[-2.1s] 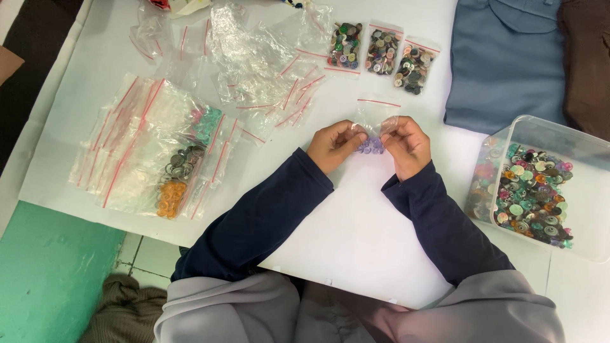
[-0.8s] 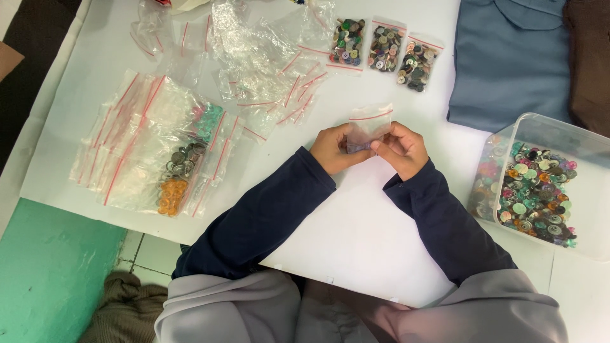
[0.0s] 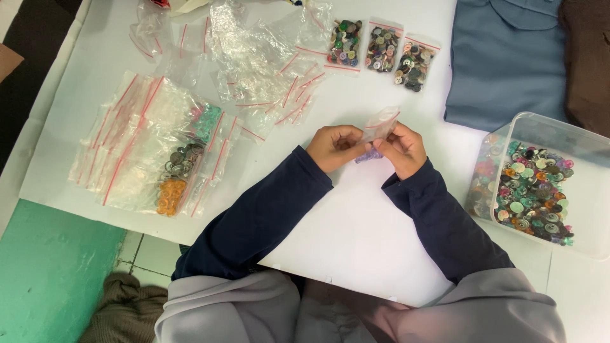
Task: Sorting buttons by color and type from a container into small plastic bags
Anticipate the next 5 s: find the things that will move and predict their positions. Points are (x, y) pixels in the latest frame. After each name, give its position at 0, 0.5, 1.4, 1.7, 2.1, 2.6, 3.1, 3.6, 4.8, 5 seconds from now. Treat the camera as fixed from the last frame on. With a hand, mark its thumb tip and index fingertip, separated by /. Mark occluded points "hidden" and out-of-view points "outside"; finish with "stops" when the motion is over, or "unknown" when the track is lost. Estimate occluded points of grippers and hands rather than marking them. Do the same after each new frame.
small zip bag of purple buttons: (376, 136) (382, 131) (376, 125) (374, 126) (380, 131) (354, 160) (351, 162) (349, 157) (170, 197) (173, 196)
left hand: (370, 147)/(367, 144) (372, 144)/(371, 135) (369, 151)/(368, 132) (368, 150)/(368, 137) (363, 150)/(366, 136) (350, 149)/(353, 148) (347, 140)/(349, 144) (348, 137)/(347, 142) (100, 227)/(76, 225) (97, 225)/(56, 225)
right hand: (373, 140)/(373, 134) (376, 135)/(379, 130) (371, 140)/(373, 131) (370, 142)/(373, 132) (375, 135)/(375, 130) (367, 136)/(361, 149) (365, 139)/(355, 150) (374, 135)/(358, 141) (139, 181)/(132, 183) (149, 182)/(134, 173)

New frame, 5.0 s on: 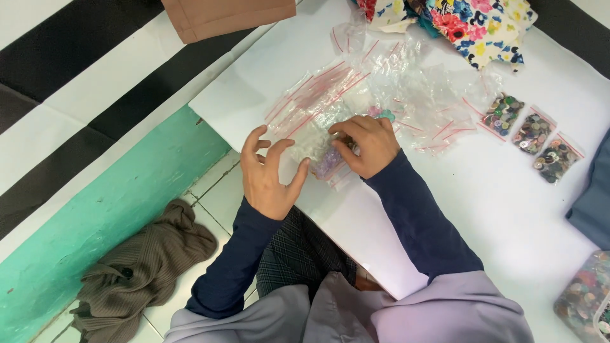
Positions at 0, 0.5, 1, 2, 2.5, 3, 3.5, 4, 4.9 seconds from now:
empty clear zip bag with red strip: hidden hidden hidden hidden hidden (426, 149) (435, 175) (438, 179) (441, 182)
left hand: (306, 156)/(290, 142) (331, 172)/(329, 168) (403, 177)/(405, 167) (416, 149)/(414, 126) (405, 163)/(408, 145) (419, 169)/(436, 156) (430, 167)/(436, 158) (435, 166)/(441, 162) (448, 193)/(439, 173)
right hand: (335, 143)/(332, 131) (358, 149)/(355, 143) (405, 129)/(405, 115) (431, 141)/(433, 131) (411, 135)/(403, 123) (446, 146)/(438, 135) (434, 166)/(437, 158) (439, 167)/(439, 163) (454, 177)/(445, 170)

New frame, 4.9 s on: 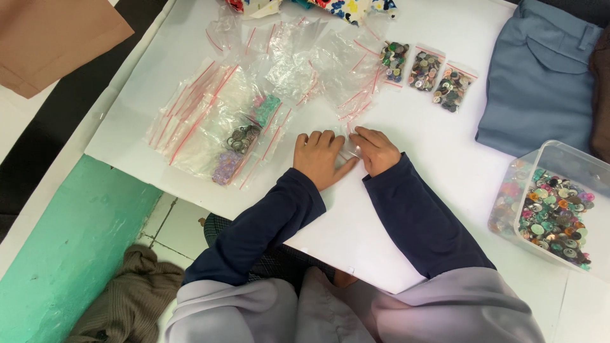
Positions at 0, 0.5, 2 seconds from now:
empty clear zip bag with red strip: (349, 149) hidden (363, 123)
left hand: (355, 158)/(342, 141) (390, 143)/(388, 121) (558, 198)/(562, 201)
right hand: (360, 139)/(351, 136) (403, 170)/(401, 168) (582, 215)/(577, 202)

